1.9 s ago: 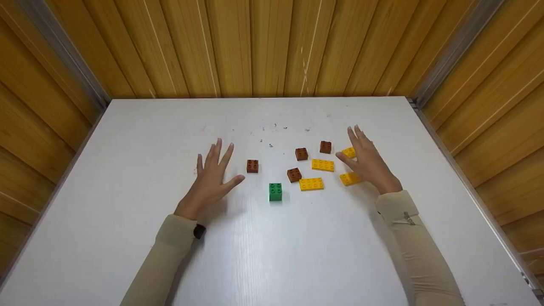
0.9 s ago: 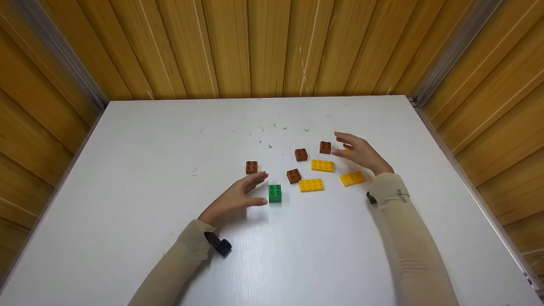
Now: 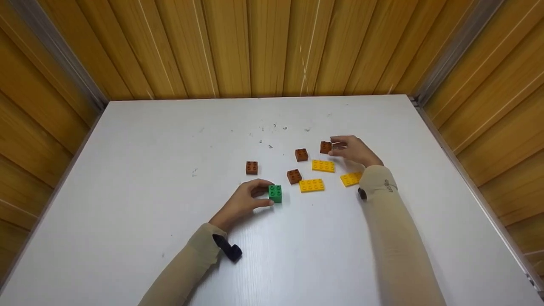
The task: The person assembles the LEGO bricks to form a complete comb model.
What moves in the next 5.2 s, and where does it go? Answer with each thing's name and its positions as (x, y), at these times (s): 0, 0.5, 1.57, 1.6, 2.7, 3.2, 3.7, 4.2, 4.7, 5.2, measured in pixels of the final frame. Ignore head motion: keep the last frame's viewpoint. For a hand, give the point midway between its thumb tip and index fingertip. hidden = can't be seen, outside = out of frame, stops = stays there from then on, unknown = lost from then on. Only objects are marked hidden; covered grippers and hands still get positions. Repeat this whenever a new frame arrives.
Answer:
brown square LEGO brick: (326, 148) (325, 147) (324, 149) (324, 149) (314, 153) (306, 157) (297, 163) (288, 174) (280, 183) (276, 188)
right hand: (334, 148) (332, 149) (329, 151) (329, 151) (320, 156) (312, 160) (302, 167) (295, 179) (287, 188) (283, 193)

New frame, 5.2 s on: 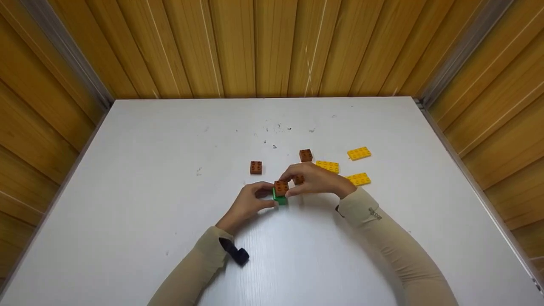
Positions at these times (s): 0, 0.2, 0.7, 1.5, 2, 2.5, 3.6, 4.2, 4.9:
right hand: (288, 193) (287, 194) (286, 195) (287, 196) (287, 196) (287, 196) (287, 196) (287, 197) (297, 183)

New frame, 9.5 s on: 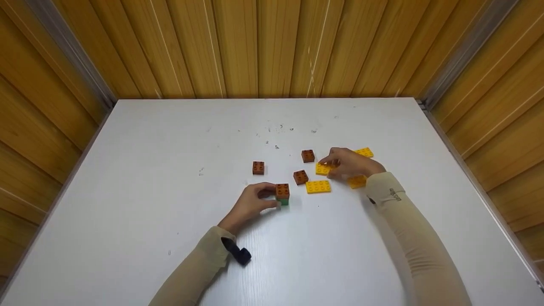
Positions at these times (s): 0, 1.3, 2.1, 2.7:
flat yellow LEGO plate: (326, 170) (320, 167) (310, 168) (303, 171)
right hand: (328, 173) (322, 171) (313, 172) (304, 176)

